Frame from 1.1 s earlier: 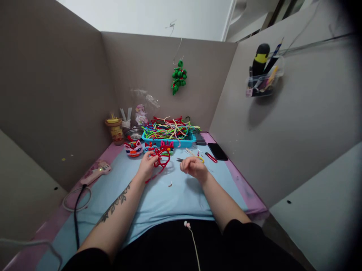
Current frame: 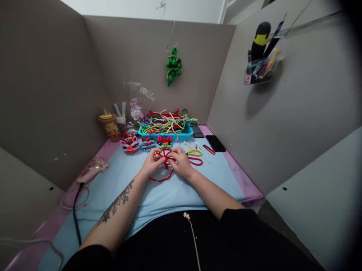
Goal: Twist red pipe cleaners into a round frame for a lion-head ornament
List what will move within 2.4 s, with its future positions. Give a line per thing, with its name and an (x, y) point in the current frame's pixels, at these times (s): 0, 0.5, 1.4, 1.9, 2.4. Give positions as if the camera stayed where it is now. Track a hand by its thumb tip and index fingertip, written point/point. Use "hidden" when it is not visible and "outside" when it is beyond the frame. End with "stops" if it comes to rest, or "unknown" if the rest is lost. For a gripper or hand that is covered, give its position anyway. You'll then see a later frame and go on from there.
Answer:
red pipe cleaner frame: (165, 160) (167, 157) (164, 158) (164, 159) (152, 152)
left hand: (166, 158)/(161, 153) (167, 158)/(161, 153) (164, 155)/(158, 151) (167, 158)/(160, 152) (151, 148)/(144, 146)
right hand: (168, 159)/(166, 157) (170, 158)/(169, 161) (168, 160)/(167, 162) (172, 154)/(172, 156) (207, 167)/(202, 159)

